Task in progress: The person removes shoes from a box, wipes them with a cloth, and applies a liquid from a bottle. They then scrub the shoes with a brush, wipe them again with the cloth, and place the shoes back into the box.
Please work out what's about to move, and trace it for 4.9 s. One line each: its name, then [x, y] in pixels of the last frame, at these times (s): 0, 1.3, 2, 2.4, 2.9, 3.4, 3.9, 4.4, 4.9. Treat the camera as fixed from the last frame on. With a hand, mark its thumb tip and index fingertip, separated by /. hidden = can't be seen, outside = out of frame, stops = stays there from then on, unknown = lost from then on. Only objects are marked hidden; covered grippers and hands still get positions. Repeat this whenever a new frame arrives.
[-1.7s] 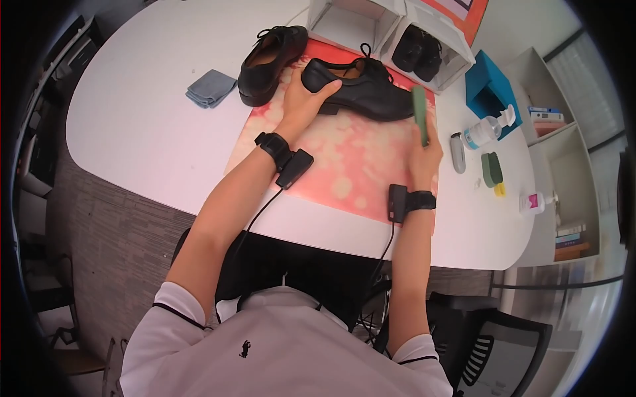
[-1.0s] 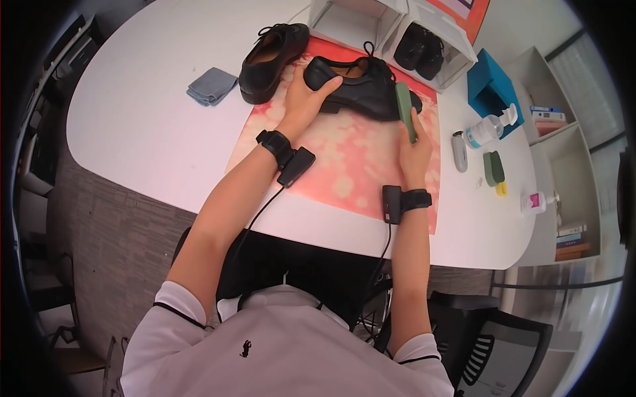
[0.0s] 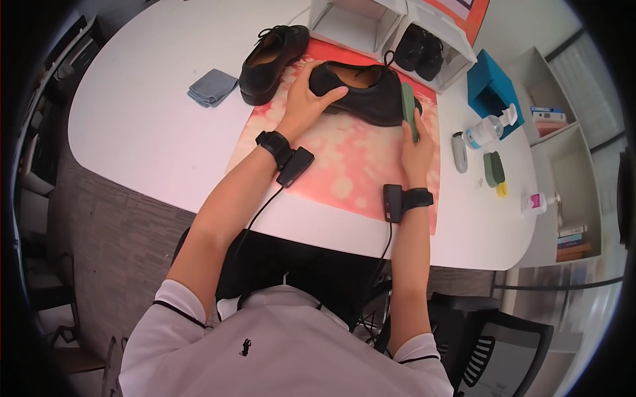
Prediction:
black lace-up leather shoe: [364, 92] [358, 86] stops
green long-handled shoe brush: [409, 110] [425, 117] [420, 115] [410, 110] [402, 107] [379, 102] [363, 102] [367, 96] [352, 103]
left hand: [344, 91]/[326, 63] [331, 72]/[309, 67] [327, 68]/[306, 69] stops
right hand: [409, 123]/[421, 109] [421, 128]/[432, 117] [417, 127]/[428, 112] [406, 125]/[419, 108] [398, 125]/[410, 105] [378, 124]/[389, 101] [363, 123]/[376, 98] [368, 113]/[380, 92] [358, 123]/[366, 98]

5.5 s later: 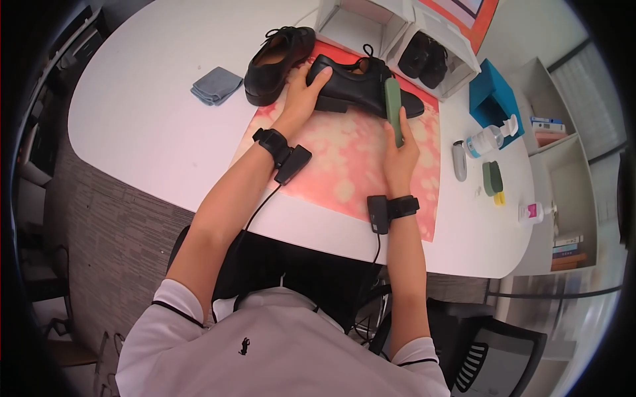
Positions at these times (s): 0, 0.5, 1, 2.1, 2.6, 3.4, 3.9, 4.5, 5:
green long-handled shoe brush: [394, 110] [398, 110] [393, 104] [397, 106] [429, 114] [333, 104] [340, 105] [380, 107] [399, 104]
left hand: [329, 69]/[323, 70] [311, 64]/[316, 69] [309, 64]/[316, 69] [308, 63]/[313, 69] [309, 64]/[314, 71] [311, 66]/[316, 68] [310, 65]/[315, 68] [309, 61]/[318, 66] [340, 84]/[355, 90]
right hand: [389, 125]/[403, 107] [393, 126]/[407, 108] [385, 121]/[401, 102] [396, 123]/[407, 104] [419, 127]/[431, 115] [342, 126]/[350, 98] [346, 128]/[356, 100] [378, 126]/[390, 105] [395, 122]/[410, 101]

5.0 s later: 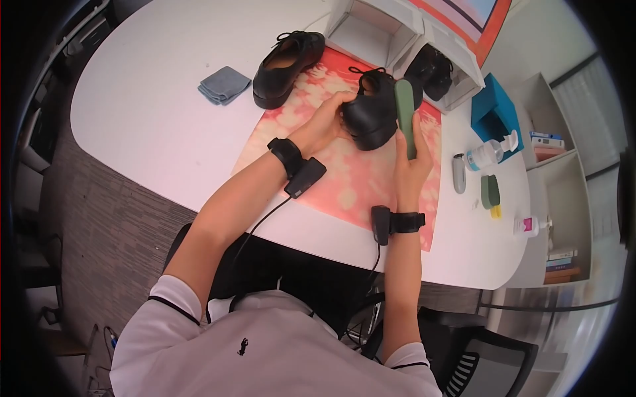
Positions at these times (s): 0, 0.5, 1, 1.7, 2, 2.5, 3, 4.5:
black lace-up leather shoe: [378, 106] [364, 93] [361, 93] [357, 90] stops
green long-handled shoe brush: [405, 116] [388, 120] [394, 118] [347, 137] [369, 121] [346, 152] [351, 145] [367, 123]
left hand: [349, 93]/[362, 99] [349, 96]/[346, 109] [340, 96]/[339, 105] [325, 94]/[337, 103] [323, 90]/[339, 102] [320, 86]/[337, 101] stops
right hand: [401, 134]/[416, 114] [385, 137]/[400, 115] [391, 138]/[406, 115] [360, 160]/[357, 130] [376, 144]/[380, 117] [365, 170]/[354, 144] [365, 165]/[358, 137] [369, 147]/[375, 121]

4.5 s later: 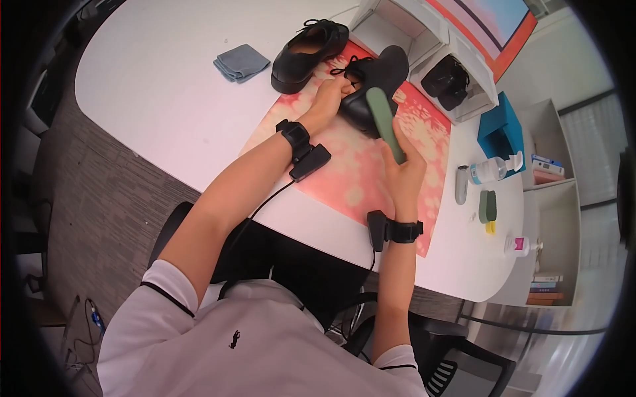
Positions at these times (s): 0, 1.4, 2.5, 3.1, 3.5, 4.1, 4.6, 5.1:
green long-handled shoe brush: [385, 123] [364, 138] [406, 123] [404, 124] [379, 150] [357, 144] [375, 137] [382, 126]
left hand: [344, 80]/[353, 98] [346, 80]/[356, 99] [347, 76]/[356, 97] [348, 77]/[355, 98] [349, 77]/[355, 98] [349, 77]/[354, 100] [355, 75]/[370, 95] [359, 72]/[376, 101]
right hand: [384, 146]/[394, 122] [375, 158]/[373, 135] [401, 145]/[413, 124] [397, 150]/[408, 127] [390, 168]/[393, 142] [370, 169]/[370, 140] [386, 164]/[388, 135] [386, 148]/[396, 123]

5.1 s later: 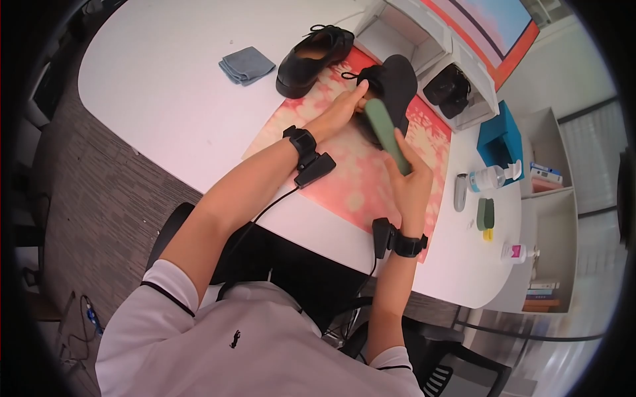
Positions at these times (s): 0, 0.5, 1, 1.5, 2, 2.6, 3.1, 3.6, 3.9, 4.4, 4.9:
green long-handled shoe brush: [386, 134] [375, 137] [381, 153] [390, 161] [384, 153] [422, 142] [422, 137] [379, 143] [374, 153] [383, 157] [396, 145]
left hand: [364, 80]/[380, 108] [354, 71]/[373, 111] [359, 76]/[379, 119] [353, 74]/[372, 110] [353, 75]/[369, 109] stops
right hand: [389, 156]/[400, 131] [379, 162]/[386, 133] [392, 177]/[391, 148] [399, 183]/[401, 156] [391, 178]/[394, 151] [418, 164]/[433, 144] [417, 155]/[433, 136] [386, 167]/[392, 138] [384, 179]/[385, 150] [390, 184]/[392, 156] [397, 172]/[406, 146]

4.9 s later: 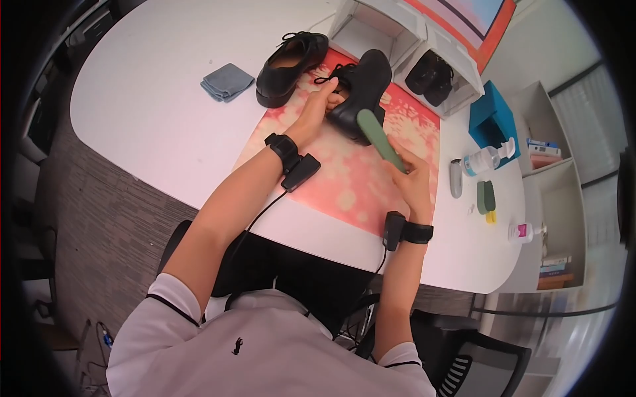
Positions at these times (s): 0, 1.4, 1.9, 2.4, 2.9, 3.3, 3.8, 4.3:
black lace-up leather shoe: [361, 94] [361, 92] [361, 95] [373, 102] [365, 118] stops
black lace-up leather shoe: [290, 67] [290, 67] [290, 67] [290, 67] [300, 59] [291, 66] [320, 98] [314, 102]
green long-handled shoe brush: [380, 139] [377, 135] [390, 129] [415, 135] [408, 130] [396, 137] [400, 143] [394, 134]
left hand: [332, 78]/[349, 109] [336, 80]/[349, 108] [336, 82]/[348, 108] [370, 117]/[366, 104] [319, 80]/[318, 55] [289, 89]/[293, 75] [347, 119]/[346, 99] [331, 98]/[326, 76]
right hand: [384, 165]/[390, 139] [381, 165]/[384, 136] [389, 156]/[398, 132] [409, 151]/[422, 138] [398, 146]/[409, 137] [382, 145]/[381, 142] [378, 151]/[382, 140] [382, 129]/[381, 138]

